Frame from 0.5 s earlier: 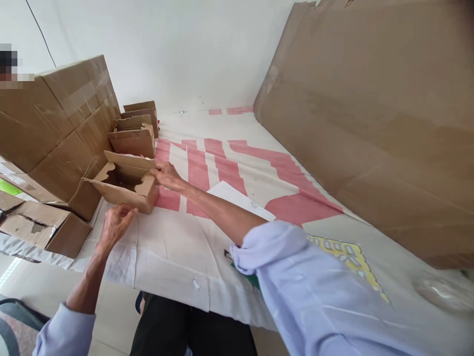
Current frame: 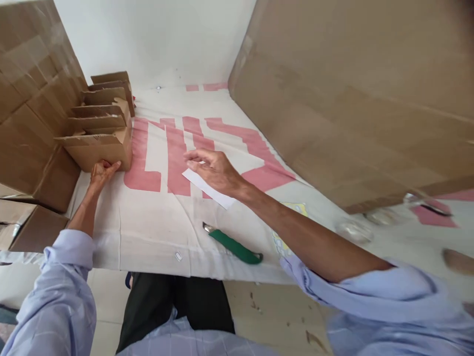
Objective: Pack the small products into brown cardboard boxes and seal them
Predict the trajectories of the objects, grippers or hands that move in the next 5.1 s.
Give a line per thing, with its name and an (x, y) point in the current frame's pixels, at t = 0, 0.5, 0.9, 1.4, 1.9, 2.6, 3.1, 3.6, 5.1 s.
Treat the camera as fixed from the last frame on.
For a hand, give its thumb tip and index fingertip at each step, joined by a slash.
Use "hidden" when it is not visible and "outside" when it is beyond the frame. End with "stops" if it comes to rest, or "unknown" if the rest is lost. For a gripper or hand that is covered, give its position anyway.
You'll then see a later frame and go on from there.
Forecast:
small brown cardboard box: (98, 148) (103, 136) stops
small white sticker: (179, 256) (179, 256) (179, 256) hidden hidden (186, 277) (189, 276) (209, 283) hidden
left hand: (120, 163)/(112, 170) (129, 173)/(125, 168) (148, 231)/(150, 224) (145, 249)/(146, 243) (155, 258)/(153, 249) (191, 288)/(183, 281) (197, 288)/(188, 280) (223, 302)/(211, 289) (184, 271)/(175, 258)
right hand: (183, 163)/(179, 160) (228, 246)/(225, 235) (185, 256)/(179, 255) (179, 249)/(176, 254) (180, 256)/(179, 259) (184, 290)/(186, 281) (189, 291)/(191, 274) (212, 299)/(210, 279) (304, 257)/(305, 261)

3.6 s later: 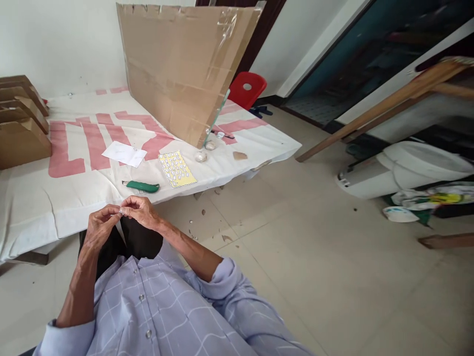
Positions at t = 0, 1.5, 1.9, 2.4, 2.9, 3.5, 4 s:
left hand: (125, 213)/(122, 214) (105, 214)/(103, 214) (106, 214)/(102, 214) (107, 213)/(102, 214) (106, 214)/(102, 214) (106, 215)/(103, 214) (101, 229)/(100, 226)
right hand: (115, 212)/(122, 210) (180, 184)/(181, 186) (180, 185)/(179, 183) (181, 185)/(180, 186) (180, 185)/(179, 189) (178, 186)/(176, 188) (171, 191)/(166, 188)

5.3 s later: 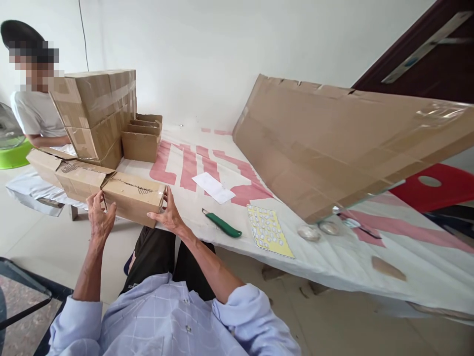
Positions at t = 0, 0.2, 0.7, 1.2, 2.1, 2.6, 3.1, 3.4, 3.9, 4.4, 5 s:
small brown cardboard box with torn seam: (135, 199) (150, 205) (169, 211) (171, 209) (174, 208) (170, 212) (173, 212) (181, 205) (195, 200) (202, 200) (193, 199)
small white sticker: hidden hidden hidden (155, 203) (155, 203) (167, 200) (182, 197) (193, 195) (312, 247) hidden hidden
left hand: (114, 203)/(105, 191) (127, 207)/(119, 193) (156, 220)/(148, 187) (168, 228)/(150, 189) (190, 231)/(177, 196) (194, 233)/(182, 197) (195, 233)/(183, 197) (191, 229)/(177, 196) (166, 212)/(155, 185) (170, 211)/(163, 183) (164, 213)/(154, 182)
right hand: (145, 217)/(165, 183) (168, 220)/(181, 186) (209, 219)/(209, 202) (212, 214)/(205, 202) (191, 196)/(183, 200) (188, 197)/(183, 203) (186, 197)/(182, 202) (192, 189)/(192, 197) (310, 240)/(314, 248) (285, 235)/(283, 237) (283, 238)/(282, 240)

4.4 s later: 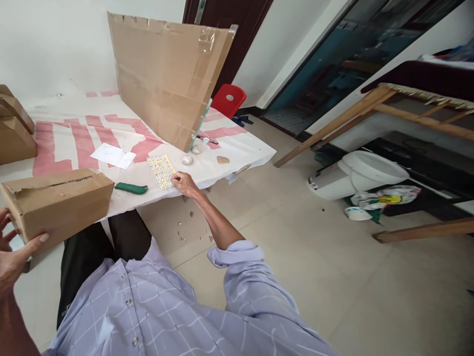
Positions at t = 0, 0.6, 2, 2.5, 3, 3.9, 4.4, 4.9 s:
small brown cardboard box with torn seam: (59, 206) (59, 207) (40, 235) (59, 222) (75, 225) stops
green utility knife: (131, 188) (131, 188) (131, 188) (131, 188) (128, 192) (107, 187) stops
left hand: (53, 229)/(25, 203) (51, 235)/(18, 206) (6, 275)/(12, 237) (31, 261)/(11, 225) (50, 253)/(25, 226) (54, 262)/(25, 245) (54, 262)/(30, 245) (53, 262)/(31, 245)
right hand: (172, 181)/(172, 182) (173, 183)/(173, 185) (92, 236)/(77, 224) (112, 210)/(104, 207) (129, 195)/(130, 195) (107, 197)/(110, 193) stops

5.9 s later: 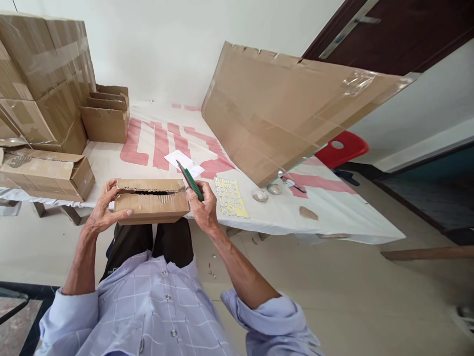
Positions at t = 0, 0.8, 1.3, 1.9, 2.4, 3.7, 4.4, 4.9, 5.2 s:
small brown cardboard box with torn seam: (150, 201) (149, 200) (149, 199) (149, 198) (150, 194) (154, 200) (158, 193) (156, 187) (155, 182)
green utility knife: (191, 182) (206, 191) (205, 188) (204, 185) (199, 187) (197, 193) stops
colorful cartoon-printed pouch: hidden hidden hidden hidden hidden (151, 205) (155, 199) (157, 174) (178, 148)
left hand: (133, 210)/(130, 189) (133, 207)/(130, 186) (134, 207)/(131, 187) (135, 206)/(132, 186) (135, 207)/(127, 174) (137, 219)/(126, 177) (140, 211)/(130, 170) (141, 198)/(129, 159) (126, 178)/(121, 153)
right hand: (188, 189)/(189, 187) (203, 193)/(200, 193) unknown

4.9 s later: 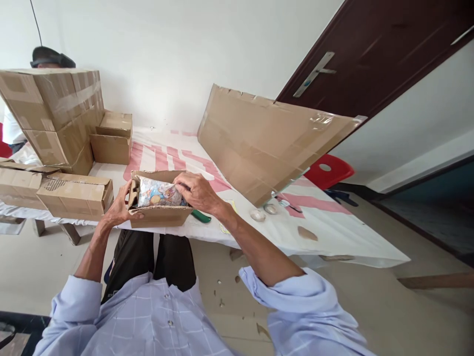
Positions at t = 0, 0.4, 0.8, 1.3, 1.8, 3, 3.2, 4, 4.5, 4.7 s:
small brown cardboard box with torn seam: (159, 206) (158, 200) (158, 200) (158, 200) (158, 200) (158, 200) (158, 200) (158, 200) (158, 200) (158, 195)
colorful cartoon-printed pouch: (161, 193) (179, 171) (162, 164) (156, 162) (158, 144) (115, 158) stops
left hand: (145, 216)/(134, 179) (132, 196)/(128, 173) (150, 164)/(143, 160) (153, 158)/(142, 156) (146, 143)/(137, 135) (117, 150)/(108, 148) (117, 151)/(107, 148) (124, 170)/(126, 163) (134, 209)/(127, 174) unknown
right hand: (176, 185)/(173, 191) (198, 156)/(192, 161) (189, 150)/(190, 138) (171, 157)/(174, 163) (187, 142)/(181, 142) (193, 201)/(194, 202) (194, 208)/(195, 208) (199, 214)/(198, 212) (197, 211)/(197, 204) (192, 208)/(191, 194)

